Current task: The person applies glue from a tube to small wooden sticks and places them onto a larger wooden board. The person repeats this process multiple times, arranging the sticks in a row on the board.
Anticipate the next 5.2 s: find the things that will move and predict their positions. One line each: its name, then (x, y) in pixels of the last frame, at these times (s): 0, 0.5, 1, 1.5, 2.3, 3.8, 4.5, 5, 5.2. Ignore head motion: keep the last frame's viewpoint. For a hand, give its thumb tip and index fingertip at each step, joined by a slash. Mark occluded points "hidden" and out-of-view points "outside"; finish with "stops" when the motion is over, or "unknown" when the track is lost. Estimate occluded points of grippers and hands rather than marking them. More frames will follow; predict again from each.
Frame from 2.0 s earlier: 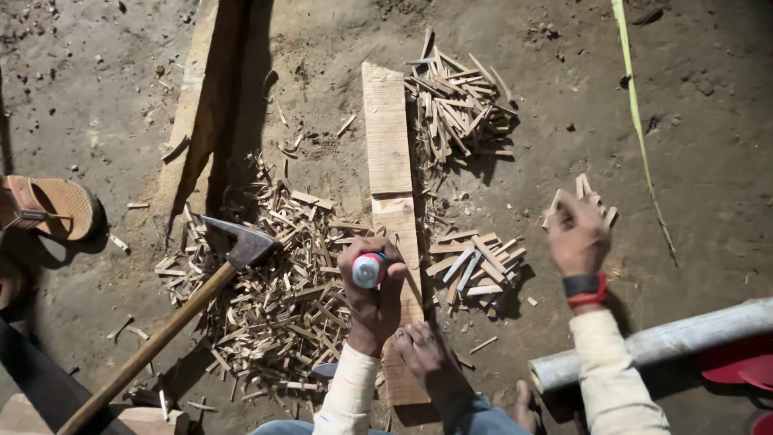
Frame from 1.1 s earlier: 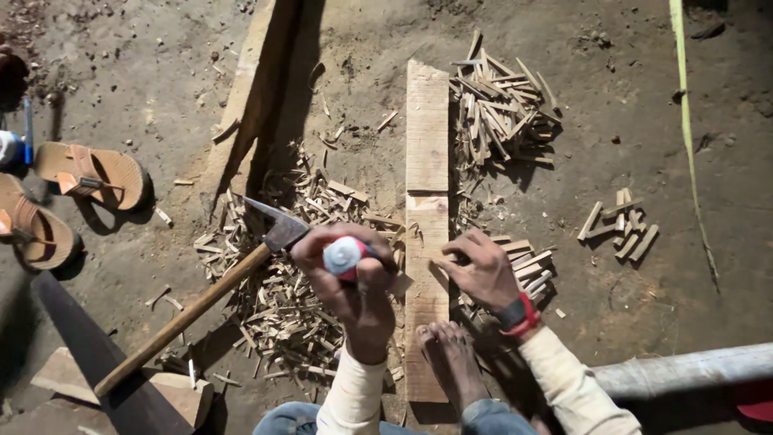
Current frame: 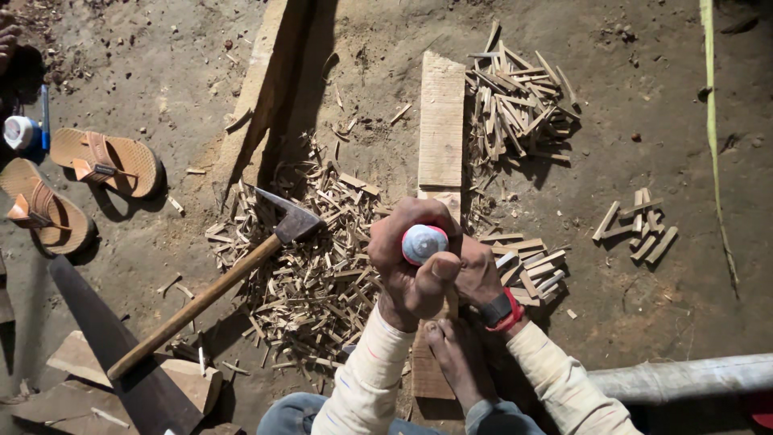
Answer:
chisel with red and blue handle: (425, 245) (427, 252) (429, 264) (479, 290) (441, 256) (418, 227) (438, 246) (431, 227) (444, 226)
left hand: (450, 258)/(447, 216) (452, 265)/(450, 217) (459, 281)/(454, 243) (508, 311)/(489, 257) (463, 300)/(456, 267) (465, 247)/(425, 200) (490, 266)/(446, 209) (478, 235)/(440, 194) (474, 248)/(449, 213)
right hand: (432, 260)/(435, 243) (430, 267)/(437, 246) (435, 273)/(440, 255) (445, 305)/(446, 288) (440, 272)/(444, 263) (450, 266)/(444, 248) (448, 273)/(450, 260) (442, 263)/(447, 255) (444, 260)/(448, 253)

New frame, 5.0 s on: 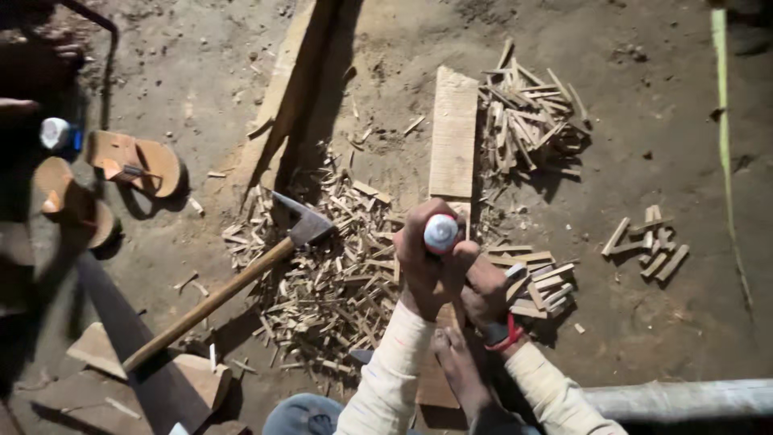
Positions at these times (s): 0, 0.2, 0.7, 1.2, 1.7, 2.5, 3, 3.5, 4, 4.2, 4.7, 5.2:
chisel with red and blue handle: (441, 233) (454, 234) (382, 263) (393, 244) (405, 231) (457, 246) (457, 237) (409, 268) (396, 269) (382, 282) (373, 253) (419, 255)
small wooden stick: hidden hidden (444, 252) (441, 256) hidden hidden hidden (590, 231) (649, 218) stops
small wooden stick: hidden hidden hidden hidden hidden hidden hidden hidden (507, 250) (506, 236) (458, 245) hidden
left hand: (487, 242)/(451, 202) (483, 256)/(459, 221) (410, 270)/(395, 240) (424, 241)/(407, 218) (439, 233)/(421, 209) (495, 250)/(461, 215) (490, 247)/(461, 217) (435, 277)/(419, 248) (422, 273)/(409, 253) (412, 269)/(390, 254) (417, 245)/(378, 230) (464, 264)/(443, 226)
right hand: (451, 272)/(455, 265) (453, 270)/(457, 263) (445, 257)/(446, 244) (447, 265)/(445, 250) (450, 269)/(447, 258) (454, 263)/(464, 257) (452, 254)/(455, 249) (606, 222)/(610, 214) (517, 250)/(520, 242) (526, 245)/(520, 231) (459, 260)/(453, 243) (451, 268)/(454, 253)

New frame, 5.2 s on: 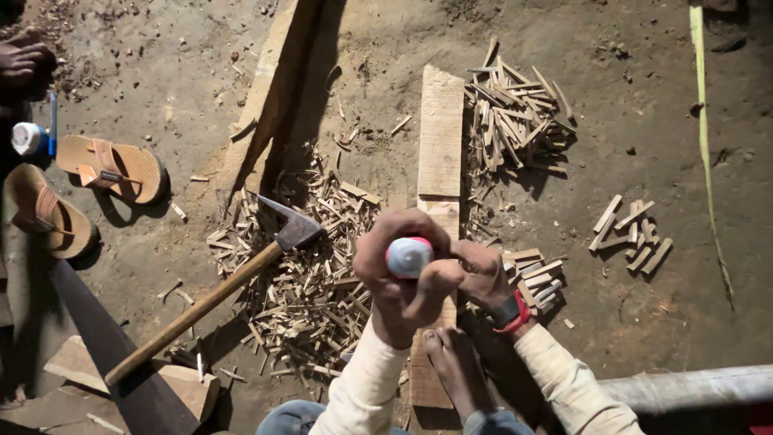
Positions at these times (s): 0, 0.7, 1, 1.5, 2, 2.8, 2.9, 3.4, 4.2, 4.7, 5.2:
chisel with red and blue handle: (409, 257) (432, 262) (439, 289) (452, 259) (370, 268) (389, 275) (390, 274) (362, 269) (395, 288) (441, 269) (444, 274)
small wooden stick: hidden hidden hidden hidden (460, 249) (600, 221) stops
small wooden stick: hidden hidden hidden hidden hidden (488, 262) (493, 257) (463, 265) (446, 257) hidden hidden
left hand: (456, 265)/(433, 227) (479, 271)/(458, 242) (499, 298)/(473, 259) (503, 285)/(470, 255) (397, 253)/(376, 245) (420, 263)/(395, 256) (420, 261)/(396, 255) (392, 253)/(361, 245) (441, 313)/(423, 259) (498, 286)/(466, 249) (499, 289)/(466, 255)
right hand: (441, 268)/(445, 252) (440, 275)/(445, 264) (441, 289)/(447, 280) (440, 292)/(448, 288) (459, 261)/(455, 237) (491, 266)/(507, 254) (500, 263)/(513, 256) (467, 269)/(469, 259) (447, 265)/(445, 247) (435, 273)/(434, 256) (439, 277)/(437, 259)

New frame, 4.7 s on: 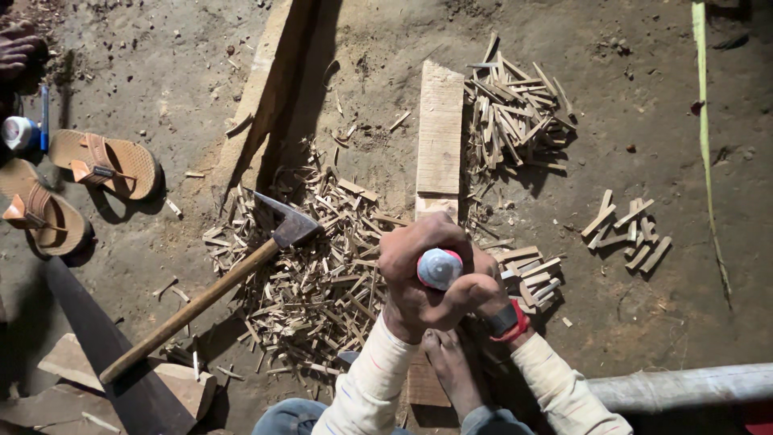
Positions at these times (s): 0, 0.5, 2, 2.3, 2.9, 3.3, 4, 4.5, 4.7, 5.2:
chisel with red and blue handle: (440, 268) (442, 273) (418, 283) (427, 311) (434, 282) (393, 269) (372, 285) (376, 290) (379, 294) (348, 281)
small wooden stick: hidden hidden hidden hidden hidden (436, 263) (474, 255) (622, 217) stops
small bluish-white wooden stick: hidden hidden hidden hidden hidden hidden hidden hidden (513, 264) (510, 248)
left hand: (497, 286)/(464, 247) (498, 289)/(465, 254) (467, 263)/(445, 265) (473, 278)/(451, 279) (471, 271)/(446, 267) (426, 248)/(401, 249) (395, 265)/(368, 266) (400, 274)/(372, 271) (407, 278)/(377, 274) (361, 261)/(325, 262)
right hand: (433, 271)/(432, 253) (437, 275)/(435, 256) (435, 274)/(431, 253) (436, 279)/(431, 256) (437, 273)/(430, 268) (431, 266)/(421, 251) (477, 242)/(475, 229) (611, 226)/(639, 210) (519, 255)/(521, 236) (507, 253)/(511, 241)

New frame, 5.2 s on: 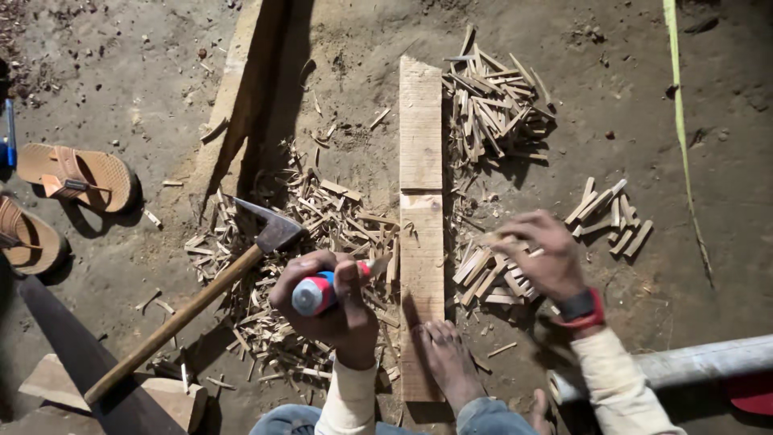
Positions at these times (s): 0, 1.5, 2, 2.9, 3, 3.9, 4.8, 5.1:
chisel with red and blue handle: (335, 284) (421, 283) (442, 295) (377, 272) (363, 279) (361, 290) (351, 293) (340, 301)
small bluish-white wooden stick: (498, 240) hidden hidden (426, 271) (417, 264) (618, 188) stops
small wooden stick: hidden hidden hidden hidden hidden (478, 252) (448, 252) (435, 250)
left hand: (346, 263)/(310, 266) (488, 267)/(443, 256) (506, 266)/(465, 269) (415, 254)/(393, 252) (399, 256)/(376, 258) (384, 265)/(362, 269) (376, 259)/(340, 268) (386, 292)/(343, 267)
right hand: (495, 246)/(499, 233) (430, 268)/(434, 251) (439, 273)/(447, 253) (422, 273)/(413, 258) (417, 274)/(406, 252) (482, 276)/(470, 258) (452, 254)/(444, 238) (431, 259)/(429, 243)

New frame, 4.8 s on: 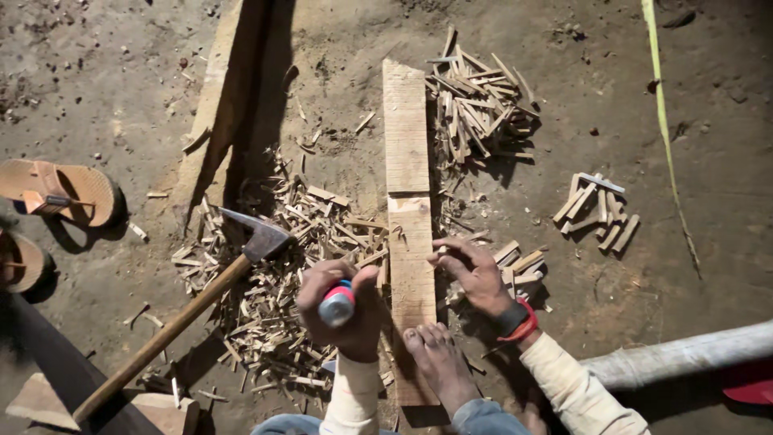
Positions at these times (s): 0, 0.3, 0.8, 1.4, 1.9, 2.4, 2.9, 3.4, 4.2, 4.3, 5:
chisel with red and blue handle: (341, 301) (326, 311) (394, 281) (408, 271) (415, 287) (410, 281) (406, 284) (327, 273) (387, 253) (385, 253) (417, 259)
small wooden stick: (440, 254) (426, 253) hidden hidden hidden hidden hidden (392, 243) hidden hidden hidden
left hand: (364, 265)/(328, 276) (372, 300)/(329, 275) (464, 277)/(413, 241) (475, 263)/(429, 243) (490, 294)/(443, 274) (463, 272)/(426, 252) (451, 272)/(415, 261) (353, 260)/(325, 249) (444, 244)/(393, 223) (445, 244)/(393, 223) (464, 253)/(417, 232)
right hand: (443, 256)/(435, 240) (422, 261)/(420, 245) (418, 282)/(421, 264) (416, 271)/(415, 251) (424, 281)/(418, 259) (421, 275)/(416, 254) (417, 279)/(422, 278) (408, 269)/(409, 253) (425, 278)/(425, 261) (425, 278)/(424, 260) (431, 287)/(433, 274)

